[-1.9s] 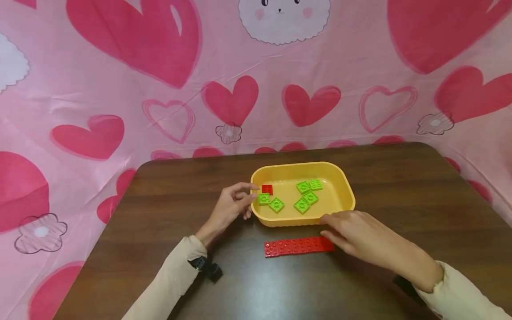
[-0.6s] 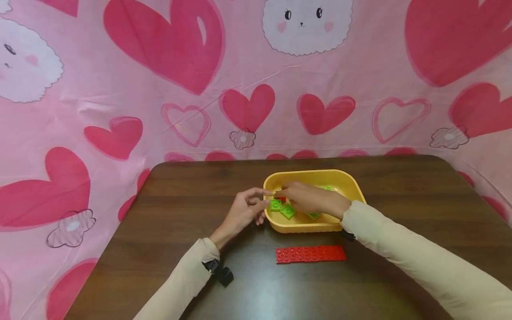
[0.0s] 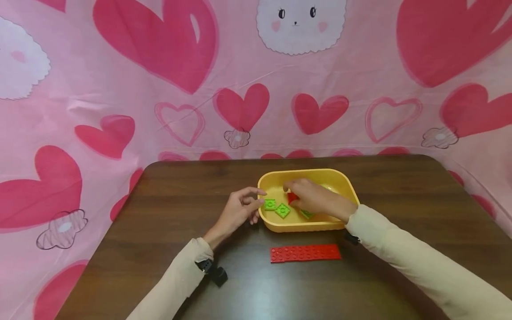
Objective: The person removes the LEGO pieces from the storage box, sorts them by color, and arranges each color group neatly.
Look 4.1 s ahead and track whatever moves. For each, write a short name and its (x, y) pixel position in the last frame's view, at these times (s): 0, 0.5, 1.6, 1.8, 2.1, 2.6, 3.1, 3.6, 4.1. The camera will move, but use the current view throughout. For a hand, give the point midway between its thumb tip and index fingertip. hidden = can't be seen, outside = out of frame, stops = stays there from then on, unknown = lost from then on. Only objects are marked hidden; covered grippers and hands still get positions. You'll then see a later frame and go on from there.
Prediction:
red square LEGO piece: (293, 197) (302, 192) (323, 206) (330, 211) (340, 221) (344, 241) (349, 249) stops
right hand: (287, 200) (298, 196) (320, 212) (327, 217) (335, 226) (342, 246) (346, 254) stops

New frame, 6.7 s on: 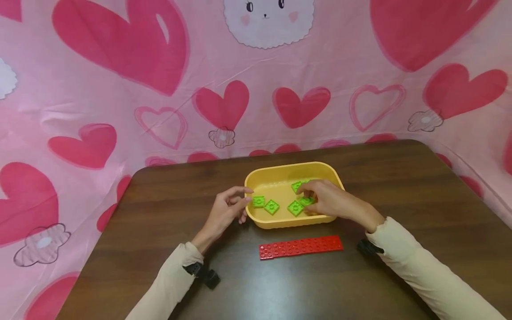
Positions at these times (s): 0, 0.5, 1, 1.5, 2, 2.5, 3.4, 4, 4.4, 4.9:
green square LEGO piece: (306, 202) (306, 192) (308, 190) (304, 191) (305, 185) (296, 200) (273, 260) (271, 277) (268, 271) (266, 265)
right hand: (301, 204) (301, 195) (304, 194) (299, 198) (298, 189) (291, 207) (271, 271) (271, 277) (273, 280) (272, 274)

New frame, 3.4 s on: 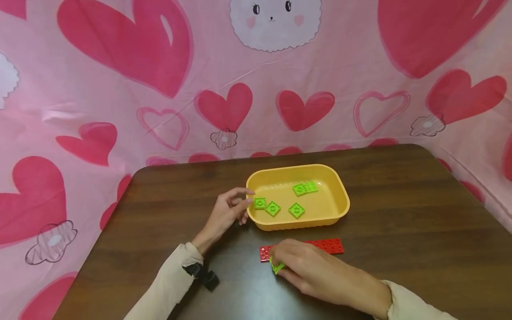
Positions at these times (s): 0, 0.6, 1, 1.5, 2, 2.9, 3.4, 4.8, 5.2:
green square LEGO piece: (277, 265) (274, 282) (271, 276) (269, 269) stops
green square LEGO piece: (297, 211) (297, 211) (297, 211) (297, 211) (297, 211) (297, 211) (296, 210) hidden (310, 210)
right hand: (275, 277) (275, 282) (276, 284) (275, 279) (273, 280) (288, 219) (295, 205) (297, 227) (297, 226)

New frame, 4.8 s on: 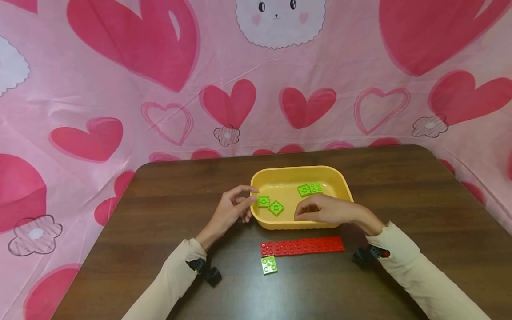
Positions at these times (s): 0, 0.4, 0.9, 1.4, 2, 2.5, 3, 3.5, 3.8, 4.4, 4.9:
green square LEGO piece: hidden (311, 208) (303, 207) (298, 198) (291, 224) (288, 257) (285, 265) (282, 262) stops
right hand: (298, 223) (298, 222) (298, 204) (296, 201) (290, 231) (286, 263) (287, 273) (284, 270) (283, 269) (290, 244) (312, 204)

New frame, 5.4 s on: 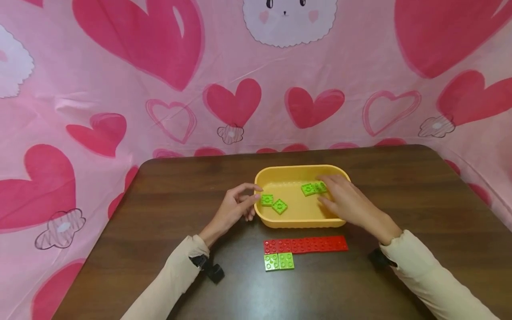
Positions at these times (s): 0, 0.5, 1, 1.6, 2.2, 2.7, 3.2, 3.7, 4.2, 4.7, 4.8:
green square LEGO piece: (321, 187) (321, 194) (322, 203) (315, 199) (314, 210) (307, 235) (303, 259) (302, 264) (301, 262) stops
right hand: (318, 191) (318, 198) (319, 208) (313, 203) (312, 219) (303, 242) (300, 264) (300, 272) (311, 271) (309, 268) (308, 262)

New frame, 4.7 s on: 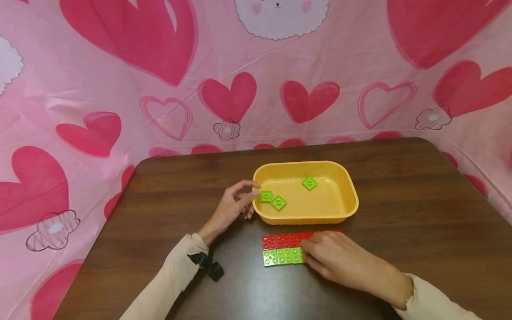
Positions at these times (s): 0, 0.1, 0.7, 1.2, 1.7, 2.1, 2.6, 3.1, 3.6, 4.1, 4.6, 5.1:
green square LEGO piece: (310, 183) (310, 183) (310, 183) (309, 186) (309, 189) (314, 192) (309, 193) (310, 193) (306, 193) (311, 203) (310, 229) (315, 249)
right hand: (307, 263) (307, 256) (306, 205) (306, 190) (308, 194) (312, 197) (307, 197) (303, 195) (306, 198) (312, 210) (313, 238) (317, 258)

